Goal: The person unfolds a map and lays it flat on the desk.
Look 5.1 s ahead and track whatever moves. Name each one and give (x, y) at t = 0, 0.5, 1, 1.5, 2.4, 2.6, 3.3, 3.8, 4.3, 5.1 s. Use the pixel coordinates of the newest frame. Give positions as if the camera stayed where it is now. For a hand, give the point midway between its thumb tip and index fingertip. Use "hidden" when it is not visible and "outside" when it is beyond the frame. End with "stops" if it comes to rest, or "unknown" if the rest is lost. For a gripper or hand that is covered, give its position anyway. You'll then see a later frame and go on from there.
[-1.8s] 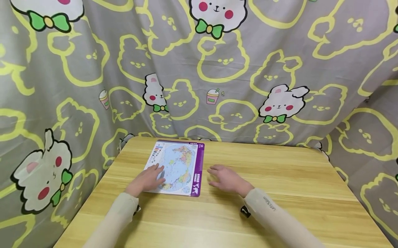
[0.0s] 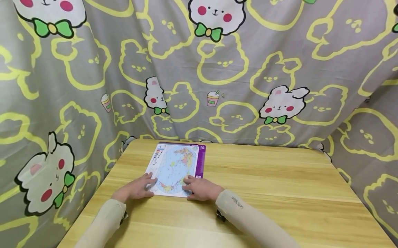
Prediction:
world map with purple border: (174, 168) (175, 168) (180, 170) (185, 170) (196, 171) (199, 172) (207, 172) (212, 173) (218, 173) (225, 173)
right hand: (184, 196) (184, 196) (189, 197) (195, 198) (207, 200) (210, 200) (219, 202) (225, 202) (231, 203) (241, 203)

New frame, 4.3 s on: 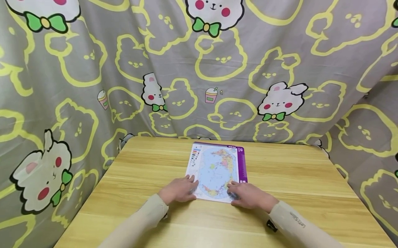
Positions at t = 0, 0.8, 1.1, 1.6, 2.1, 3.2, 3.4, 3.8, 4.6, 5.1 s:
world map with purple border: (216, 170) (224, 170) (225, 170) (225, 169) (225, 169) (224, 172) (223, 172) (223, 172) (221, 173) (219, 174)
left hand: (197, 191) (207, 193) (207, 192) (207, 191) (207, 191) (209, 200) (209, 201) (211, 204) (213, 208) (215, 210)
right hand: (230, 200) (239, 200) (239, 198) (239, 197) (240, 197) (245, 197) (245, 195) (247, 194) (247, 190) (246, 189)

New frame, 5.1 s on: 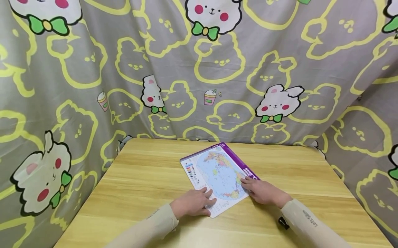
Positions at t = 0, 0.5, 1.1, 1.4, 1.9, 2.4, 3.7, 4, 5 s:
left hand: (215, 210) (216, 210) (218, 210) (219, 211) (222, 210) (224, 210) (229, 207) stops
right hand: (245, 189) (245, 186) (244, 183) (244, 182) (244, 179) (243, 177) (241, 171) stops

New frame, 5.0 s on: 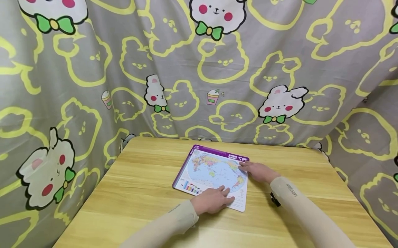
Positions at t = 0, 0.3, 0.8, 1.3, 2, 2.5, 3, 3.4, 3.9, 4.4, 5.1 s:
left hand: (232, 205) (232, 206) (214, 194) (198, 185) (191, 184) (190, 186) (191, 187) (191, 188) (192, 192) (194, 197) (198, 202)
right hand: (243, 170) (243, 170) (243, 176) (239, 190) (233, 210) (233, 208) (235, 206) (237, 203) (242, 201) (243, 196) (244, 192)

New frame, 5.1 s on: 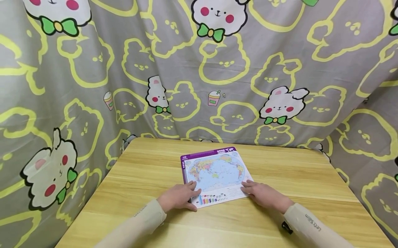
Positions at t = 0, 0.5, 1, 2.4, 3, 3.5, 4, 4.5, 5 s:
left hand: (199, 203) (202, 206) (205, 208) (216, 208) (221, 208) (222, 207) (222, 207) (225, 207) (210, 192)
right hand: (246, 193) (247, 189) (246, 187) (246, 175) (246, 173) (247, 172) (246, 173) (246, 173) (242, 181)

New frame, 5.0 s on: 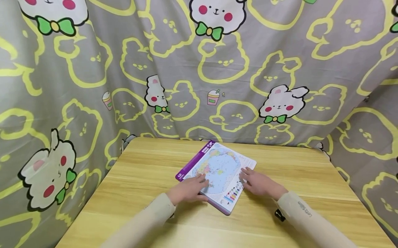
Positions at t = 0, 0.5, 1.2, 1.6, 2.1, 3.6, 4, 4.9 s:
world map with purple border: (217, 174) (217, 174) (217, 173) (216, 173) (216, 172) (216, 171) (215, 169) (210, 165)
left hand: (209, 192) (194, 182) (191, 180) (191, 181) (192, 183) (194, 190) (194, 189) (190, 185)
right hand: (242, 180) (230, 199) (223, 210) (222, 210) (226, 208) (233, 200) (233, 197) (228, 190)

